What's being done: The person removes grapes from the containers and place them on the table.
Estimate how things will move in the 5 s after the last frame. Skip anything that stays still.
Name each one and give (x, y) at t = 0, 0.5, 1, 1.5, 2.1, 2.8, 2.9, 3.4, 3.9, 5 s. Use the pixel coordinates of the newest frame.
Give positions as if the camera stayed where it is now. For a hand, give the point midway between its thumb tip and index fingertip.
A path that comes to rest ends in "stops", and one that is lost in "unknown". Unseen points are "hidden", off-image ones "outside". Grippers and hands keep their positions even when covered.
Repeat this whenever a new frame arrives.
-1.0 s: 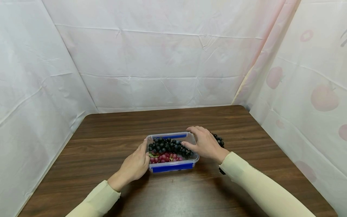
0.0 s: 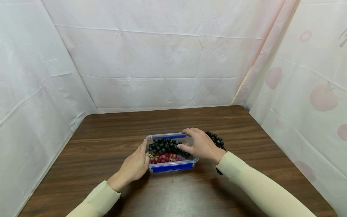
right hand: (179, 141) (176, 142) (174, 142) (172, 142) (170, 143) (168, 143) (168, 144) (167, 144) stops

